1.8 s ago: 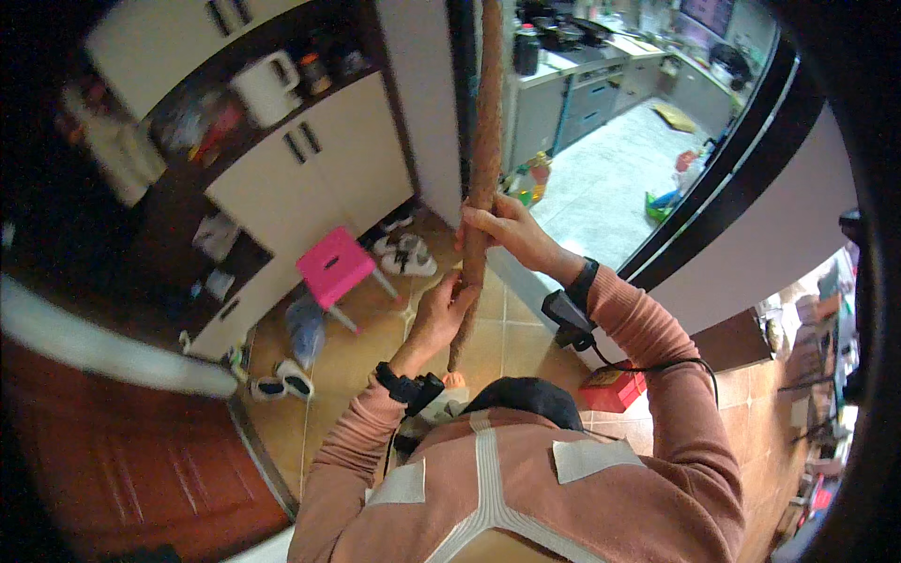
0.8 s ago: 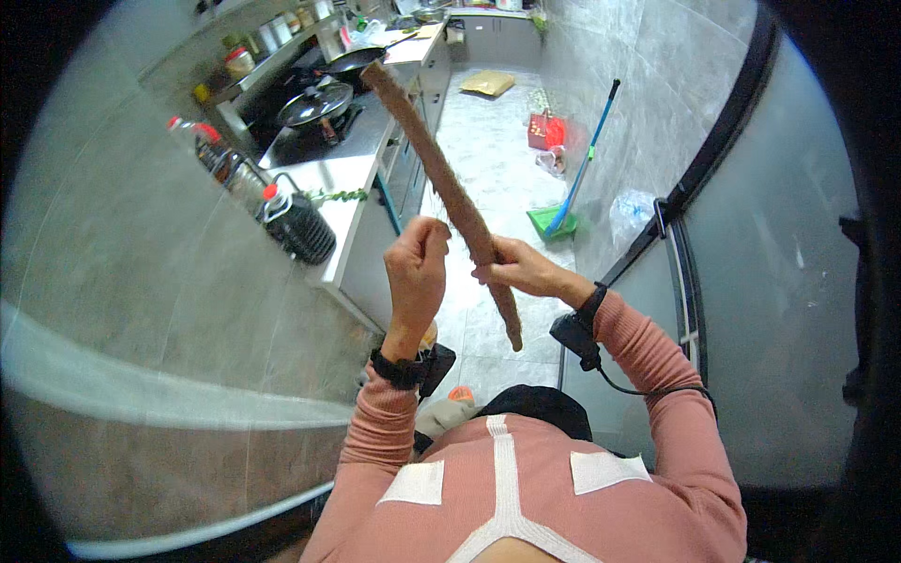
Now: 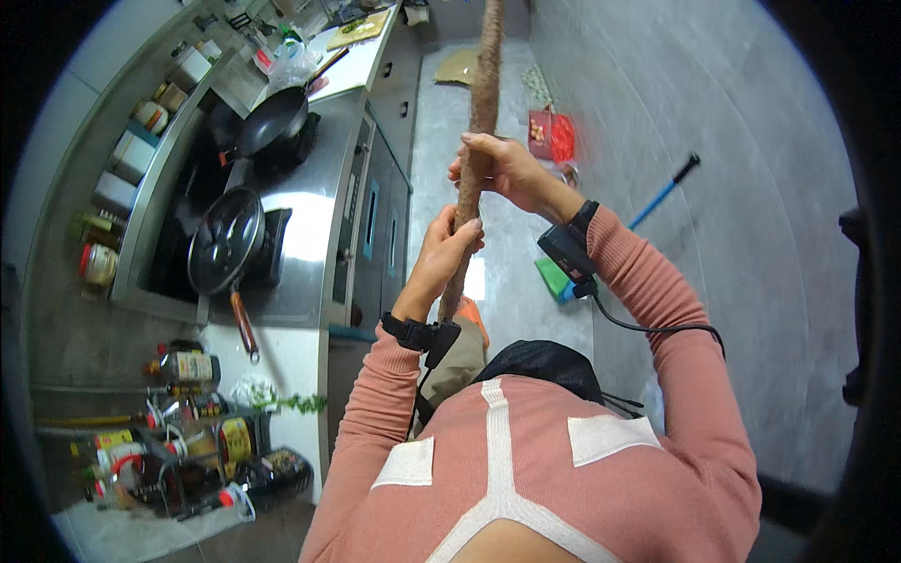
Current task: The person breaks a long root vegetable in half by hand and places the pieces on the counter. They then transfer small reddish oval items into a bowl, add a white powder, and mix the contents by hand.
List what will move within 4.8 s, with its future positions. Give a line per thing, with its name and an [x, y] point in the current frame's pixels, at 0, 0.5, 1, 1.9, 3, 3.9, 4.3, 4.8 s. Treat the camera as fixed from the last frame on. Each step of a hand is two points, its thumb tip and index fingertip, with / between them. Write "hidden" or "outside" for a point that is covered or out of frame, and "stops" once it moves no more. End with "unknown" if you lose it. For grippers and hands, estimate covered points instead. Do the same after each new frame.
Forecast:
long brown yam (thicker main part): [477, 148] [490, 39] [482, 10] outside outside stops
left hand: [477, 219]/[477, 219] [480, 92]/[474, 94] [475, 29]/[468, 25] outside outside outside stops
right hand: [466, 137]/[459, 153] [461, 49]/[466, 55] outside/[475, 3] outside outside outside outside outside

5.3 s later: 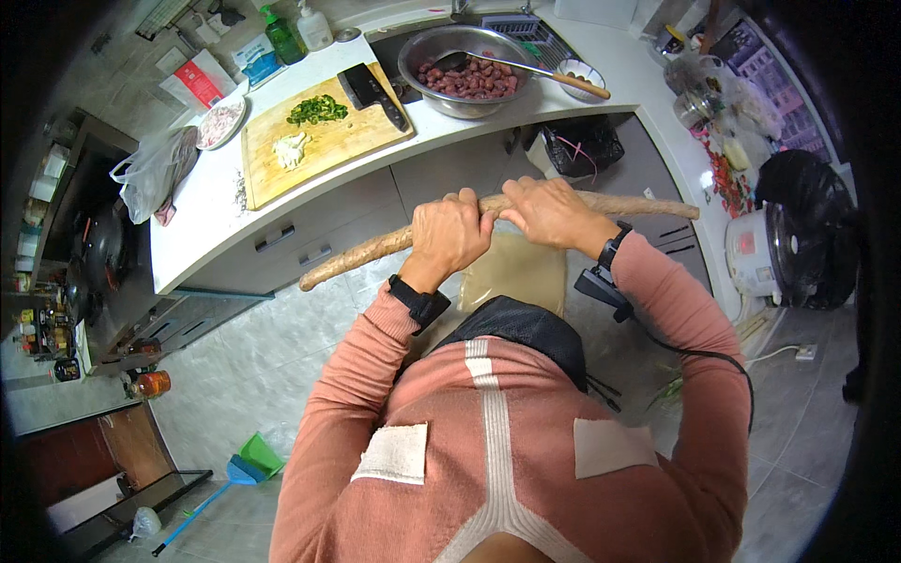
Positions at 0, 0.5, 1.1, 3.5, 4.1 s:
long brown yam (thicker main part): [563, 203] [542, 190] [531, 199] [451, 137] [461, 148]
tapered brown yam half: hidden hidden [357, 295] [249, 297] [279, 300]
left hand: [490, 212]/[466, 211] [468, 222]/[441, 218] [436, 221]/[403, 232] [296, 227]/[295, 230] [330, 247]/[318, 241]
right hand: [505, 215]/[518, 197] [490, 213]/[493, 198] [431, 222]/[440, 208] [377, 182]/[336, 154] [392, 195]/[351, 168]

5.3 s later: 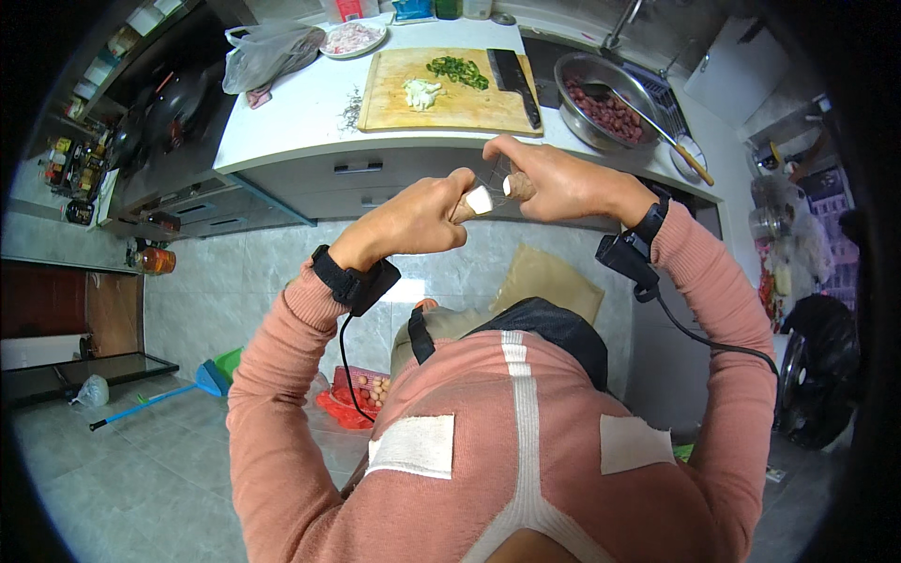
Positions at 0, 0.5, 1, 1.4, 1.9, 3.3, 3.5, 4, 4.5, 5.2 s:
long brown yam (thicker main part): [521, 186] [440, 163] [412, 153] [393, 154] [368, 156] [423, 115] [417, 126] [475, 137] [478, 141] [434, 129]
tapered brown yam half: [467, 207] [290, 186] [236, 181] [208, 169] [221, 205] [242, 210] [240, 197] [218, 196] [203, 219] [205, 234]
left hand: [459, 228]/[461, 200] [395, 169]/[405, 141] [363, 171]/[359, 154] [354, 144]/[343, 121] [345, 170]/[341, 146] [307, 186]/[320, 160] [306, 187]/[309, 154] [307, 184]/[323, 151] [322, 192]/[316, 155] [298, 202]/[290, 168]
right hand: [518, 202]/[492, 159] [443, 191]/[413, 160] [413, 167]/[380, 137] [411, 169]/[377, 156] [387, 192]/[334, 176] [400, 140]/[384, 109] [395, 157]/[378, 123] [448, 170]/[427, 123] [451, 174]/[429, 132] [425, 161]/[402, 118]

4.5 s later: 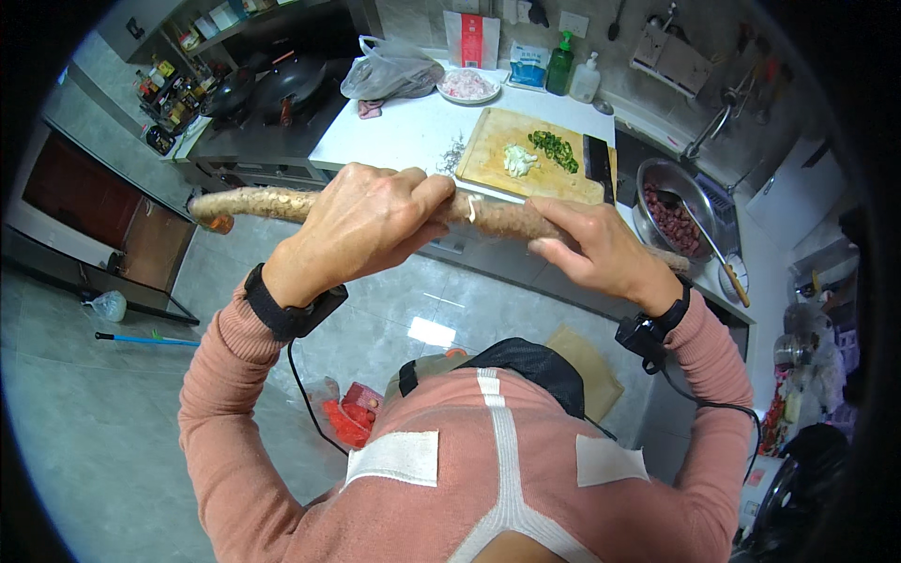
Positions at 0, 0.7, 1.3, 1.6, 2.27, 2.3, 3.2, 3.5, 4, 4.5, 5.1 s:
long brown yam (thicker main part): [570, 228] [541, 208] [502, 200] [499, 194] [526, 164] [528, 160] [529, 10] outside outside outside outside
tapered brown yam half: [324, 207] [294, 224] [266, 241] [264, 239] [260, 211] [259, 207] [91, 194] [64, 219] [62, 204] [70, 200] [102, 173]
left hand: [434, 227]/[442, 195] [408, 227]/[413, 196] [390, 233]/[390, 203] [387, 228]/[384, 204] [383, 194]/[378, 169] [382, 190]/[377, 165] [263, 107]/[258, 49] [232, 93]/[220, 51] [224, 81]/[213, 45] [227, 80]/[220, 48] [268, 74]/[257, 31]
right hand: [542, 249]/[534, 208] [526, 232]/[516, 189] [509, 221]/[506, 192] [506, 213]/[507, 189] [533, 181]/[537, 179] [534, 177]/[537, 173] [463, 41]/[441, 20] [451, 6]/outside outside outside [541, 10]/[521, 1]

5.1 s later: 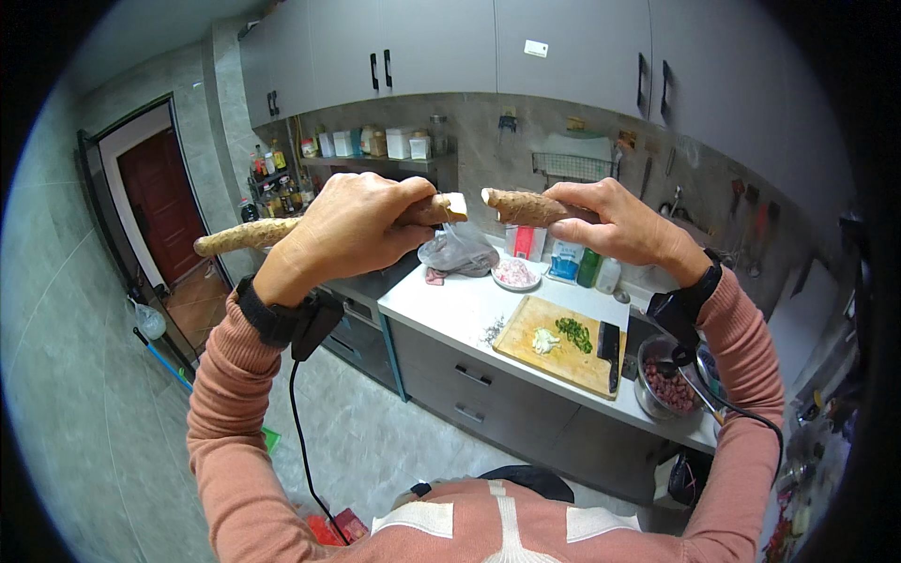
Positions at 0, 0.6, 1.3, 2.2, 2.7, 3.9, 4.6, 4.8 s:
long brown yam (thicker main part): [560, 214] [570, 344] [546, 332] [584, 430] [647, 495] [711, 514] [723, 471] [729, 478]
tapered brown yam half: [328, 224] [414, 329] [422, 296] stops
large steel basin of small red sausages: [670, 379] [670, 379] [670, 379] [670, 379] [670, 379] [669, 382] [670, 385] [699, 388]
metal ladle with wooden handle: [695, 393] [695, 393] [695, 393] [695, 393] [695, 393] [702, 404] [700, 413] [723, 416]
left hand: [424, 231]/[424, 204] [448, 340]/[453, 330] [442, 308]/[451, 307] [527, 390]/[522, 388] [647, 479]/[637, 474] [632, 435]/[629, 435] [630, 410]/[631, 407] [663, 409]/[664, 407]
right hand: [554, 230]/[549, 220] [568, 354]/[562, 353] [549, 327]/[542, 333] [580, 428]/[575, 427] [645, 502]/[635, 499] [716, 497]/[713, 501] [725, 444]/[720, 453] [730, 457]/[727, 464]

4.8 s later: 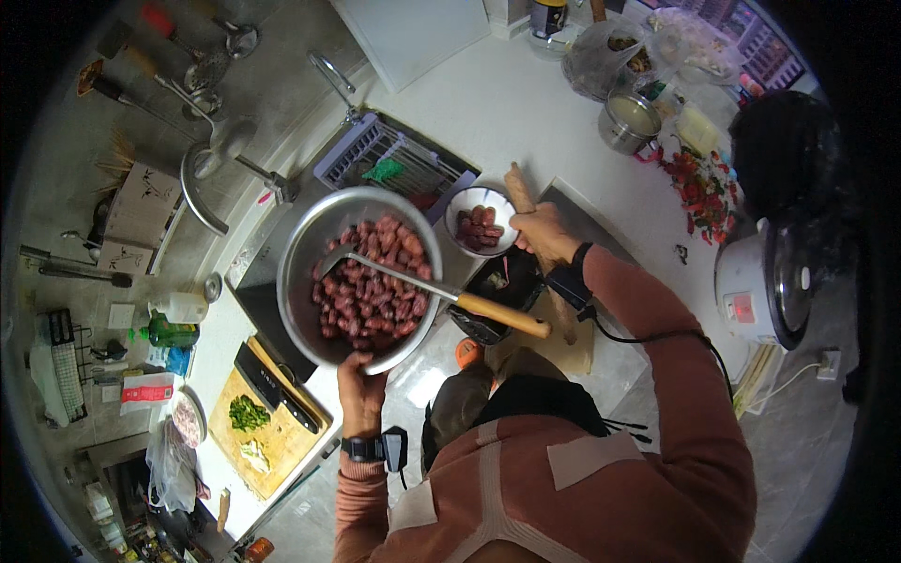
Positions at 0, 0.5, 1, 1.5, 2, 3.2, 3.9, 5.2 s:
long brown yam (thicker main part): [542, 251] [626, 246] [591, 216] [615, 198] [603, 223] [603, 223] hidden hidden
large steel basin of small red sausages: [360, 281] [457, 126] [477, 72] stops
metal ladle with wooden handle: [429, 287] [521, 132] [538, 73] stops
small white bowl of red sausages: [481, 222] [584, 205] [548, 174] [498, 161] stops
small steel bowl of pale liquid: [631, 118] [631, 118] [631, 118] [631, 118] [631, 118] [637, 116] [561, 145] [510, 136]
left hand: [367, 353]/[366, 339] [450, 174]/[449, 178] [510, 183]/[498, 175] [475, 192]/[472, 191] [496, 203]/[507, 209] [518, 255]/[522, 269] [496, 278]/[502, 288] [468, 297]/[474, 307]
right hand: [511, 220]/[519, 228] [607, 217]/[608, 227] [567, 187]/[569, 196] [585, 187]/[600, 180] [649, 142]/[653, 146] [661, 132]/[661, 133] [594, 136]/[591, 130] [501, 119]/[496, 114]

